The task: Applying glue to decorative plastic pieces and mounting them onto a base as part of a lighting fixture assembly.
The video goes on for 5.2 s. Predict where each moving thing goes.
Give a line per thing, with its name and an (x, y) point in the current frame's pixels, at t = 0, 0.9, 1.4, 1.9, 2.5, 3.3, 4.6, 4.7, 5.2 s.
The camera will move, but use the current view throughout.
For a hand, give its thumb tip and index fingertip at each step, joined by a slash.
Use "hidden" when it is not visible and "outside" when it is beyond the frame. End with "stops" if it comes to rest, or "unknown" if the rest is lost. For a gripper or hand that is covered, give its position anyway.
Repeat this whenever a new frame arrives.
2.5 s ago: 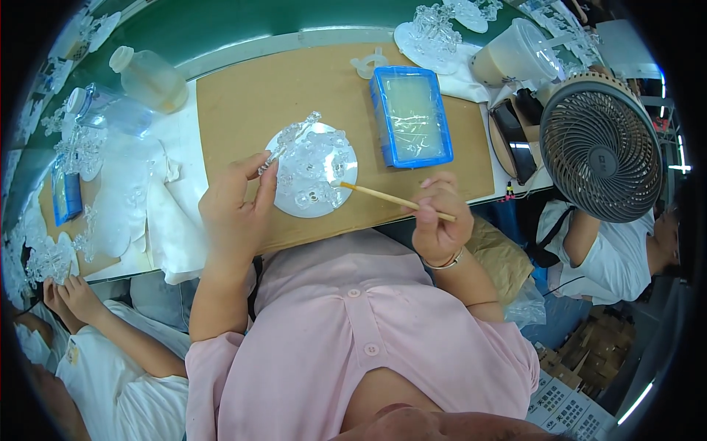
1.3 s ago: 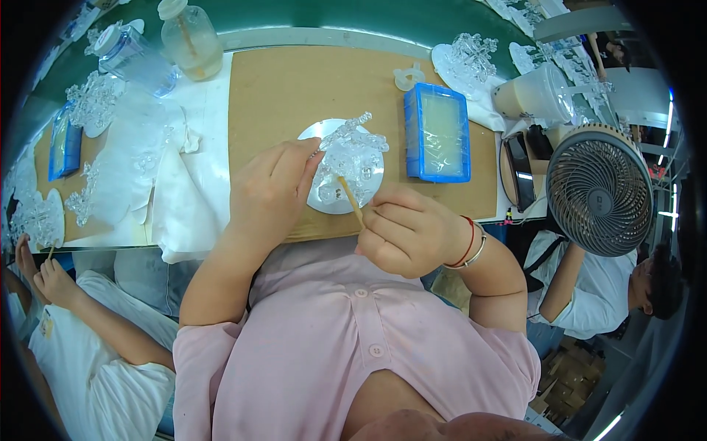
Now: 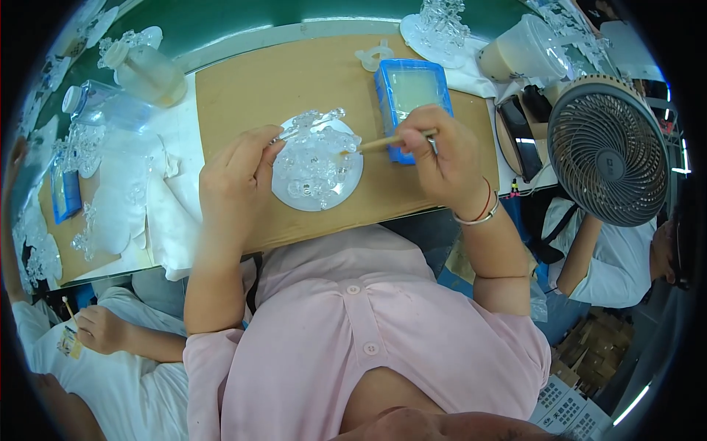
wooden glue brush: (387, 141) (402, 192) (375, 202) (403, 198) (407, 189) (359, 213) (485, 178) (479, 169) (480, 172)
clear plastic ornament on white round base: (316, 162) (320, 161) (319, 170) (324, 173) (323, 165) (322, 162) (345, 139) (343, 138) (339, 140)
left hand: (276, 144)/(276, 132) (273, 147)/(271, 134) (269, 176)/(260, 144) (278, 205)/(288, 134) (302, 207)/(290, 138) (312, 208)/(287, 153) (342, 180)/(285, 95) (342, 183)/(308, 95) (326, 178)/(309, 108)
right hand: (405, 130)/(408, 128) (415, 206)/(419, 204) (395, 219)/(398, 215) (425, 209)/(426, 207) (427, 198)/(430, 198) (375, 249)/(386, 243) (515, 191)/(512, 181) (504, 175)/(502, 170) (506, 182)/(503, 177)

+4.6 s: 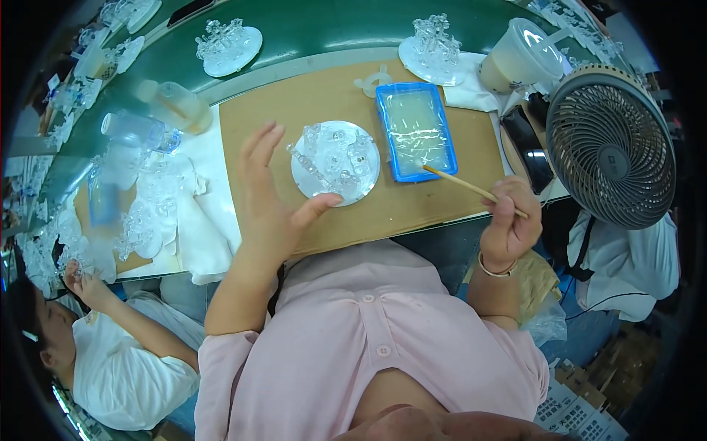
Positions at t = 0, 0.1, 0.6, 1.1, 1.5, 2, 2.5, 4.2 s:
wooden glue brush: (473, 189) (467, 180) (468, 183) (400, 203) (407, 200) (381, 221) (402, 223) (394, 217)
clear plastic ornament on white round base: (335, 162) (338, 160) (345, 162) (334, 176) (318, 191) (305, 199) (314, 198) (311, 202)
left hand: (337, 198)/(279, 129) (339, 201)/(298, 127) (328, 197)/(303, 137) (321, 206)/(292, 145) (300, 186)/(295, 163) (304, 203)/(300, 194) (319, 211)/(312, 196) (311, 219)/(307, 212)
right hand: (503, 198)/(502, 189) (493, 183)/(492, 178) (494, 190)/(493, 185) (417, 204)/(420, 205) (428, 198)/(430, 200) (405, 226)/(405, 226) (423, 224)/(423, 224) (417, 222)/(419, 224)

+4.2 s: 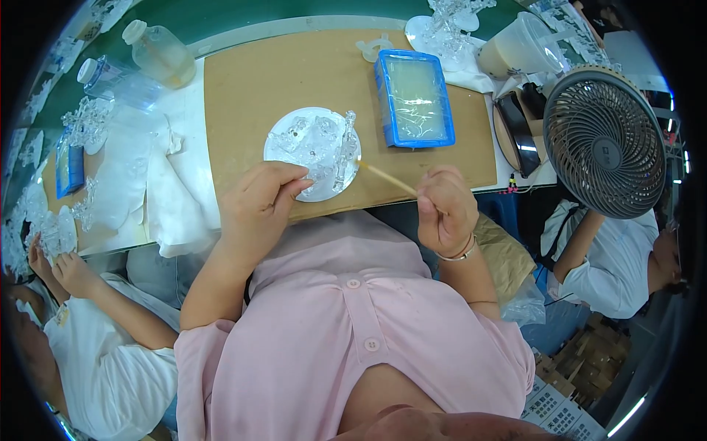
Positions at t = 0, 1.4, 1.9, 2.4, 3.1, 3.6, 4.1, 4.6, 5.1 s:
wooden glue brush: (395, 182) (402, 193) (470, 210) (493, 191) (495, 182) (465, 142) (465, 139) (462, 133) (472, 137)
clear plastic ornament on white round base: (313, 153) (327, 149) outside outside stops
clear plastic ornament on white round base: (439, 33) (439, 33) (439, 33) (446, 45) (301, 5) (286, 161) (305, 162) (321, 161) (320, 161)
left hand: (302, 180)/(299, 171) (309, 184)/(311, 172) outside (466, 14)/outside outside (257, 139)/(250, 117) (271, 145)/(262, 129) (285, 148)/(277, 137) (276, 157)/(266, 144)
right hand: (420, 189)/(423, 191) (416, 208)/(419, 211) (526, 261)/(520, 241) (532, 246)/(529, 227) (535, 225)/(533, 211) (480, 141)/(486, 140) (485, 137)/(486, 137) (487, 127)/(489, 131) (501, 134)/(499, 135)

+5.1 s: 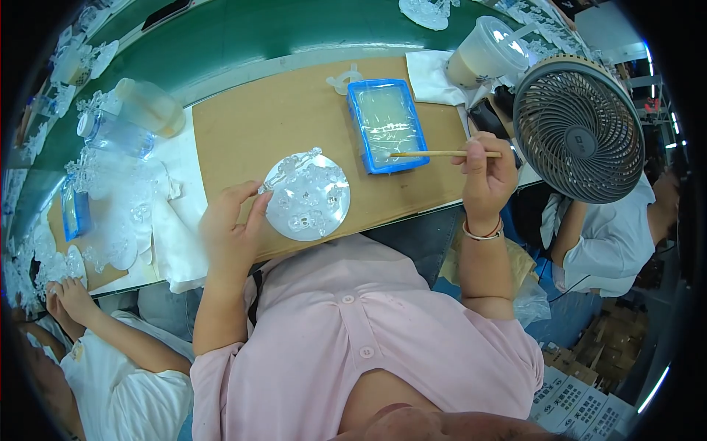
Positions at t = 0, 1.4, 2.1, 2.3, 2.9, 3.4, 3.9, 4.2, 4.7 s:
wooden glue brush: (442, 153) (359, 200) (342, 212) (328, 214) (307, 209) (312, 214) (301, 216) (324, 181) (348, 194)
clear plastic ornament on white round base: hidden (163, 65) (180, 63) (188, 59) (222, 53) (235, 96) stops
left hand: (266, 196)/(256, 185) (177, 15)/(171, 2) (205, 18)/(195, 7) (196, 20)/(176, 16) (212, 25)/(217, 24) (274, 139)/(274, 111) (288, 183)/(283, 171) (288, 180)/(286, 169) (282, 182)/(280, 171)
right hand: (469, 146)/(467, 147) (368, 207)/(373, 208) (374, 225)/(373, 220) (364, 229)/(363, 226) (331, 238)/(328, 233) (331, 217)/(330, 213) (326, 240)/(314, 248) (340, 175)/(340, 174) (366, 195)/(369, 193)

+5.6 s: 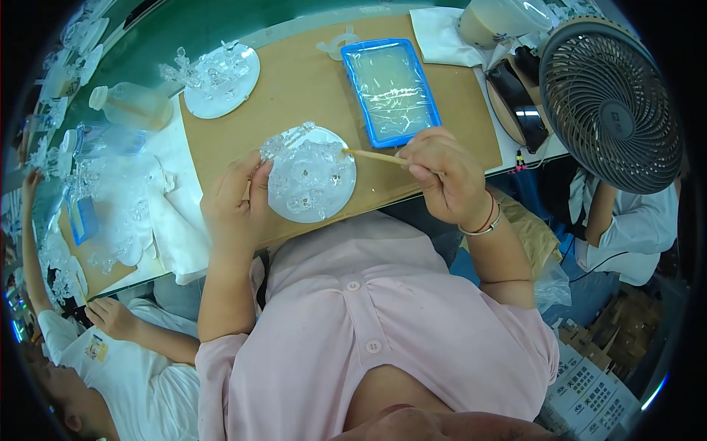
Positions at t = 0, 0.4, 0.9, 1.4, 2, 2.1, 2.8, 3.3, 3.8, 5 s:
wooden glue brush: (386, 158) (380, 199) (371, 212) (385, 187) (387, 178) (387, 183) (375, 208) (368, 216) (359, 227) (456, 148)
clear plastic ornament on white round base: (310, 173) (308, 173) (301, 183) (304, 182) (303, 178) (302, 178) (299, 173) (293, 171) (295, 171) (290, 162)
left hand: (267, 165)/(258, 159) (265, 169)/(256, 161) (261, 209)/(251, 138) (279, 234)/(257, 166) (296, 230)/(252, 170) (299, 226)/(249, 166) (320, 205)/(256, 174) (282, 209)/(229, 158) (276, 196)/(258, 173) (262, 178)/(246, 158)
right hand: (412, 168)/(413, 164) (404, 209)/(408, 208) (399, 216)/(399, 218) (414, 195)/(415, 196) (418, 187)/(416, 190) (413, 191)/(413, 192) (403, 220)/(404, 217) (397, 227)/(398, 228) (387, 241)/(389, 241) (491, 149)/(485, 143)

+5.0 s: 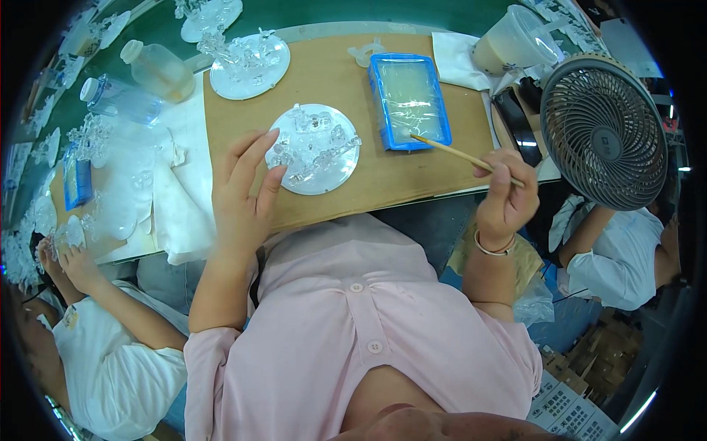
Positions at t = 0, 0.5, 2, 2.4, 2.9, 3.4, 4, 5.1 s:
wooden glue brush: (464, 157) (386, 181) (365, 220) (401, 172) (406, 209) (488, 202) (471, 181) (478, 171)
clear plastic ornament on white round base: (314, 149) (307, 154) (316, 162) (319, 161) (319, 159) outside outside outside
left hand: (282, 161)/(273, 137) (286, 171)/(282, 155) (318, 189)/(311, 180) (312, 192)/(309, 181) (308, 189)/(305, 178) outside (240, 53)/(236, 33) (154, 21)/(152, 19)
right hand: (495, 160)/(490, 154) (414, 174)/(412, 175) (392, 228)/(392, 228) (426, 175)/(425, 176) (440, 218)/(440, 211) (536, 242)/(530, 221) (521, 219)/(515, 202) (532, 215)/(523, 200)

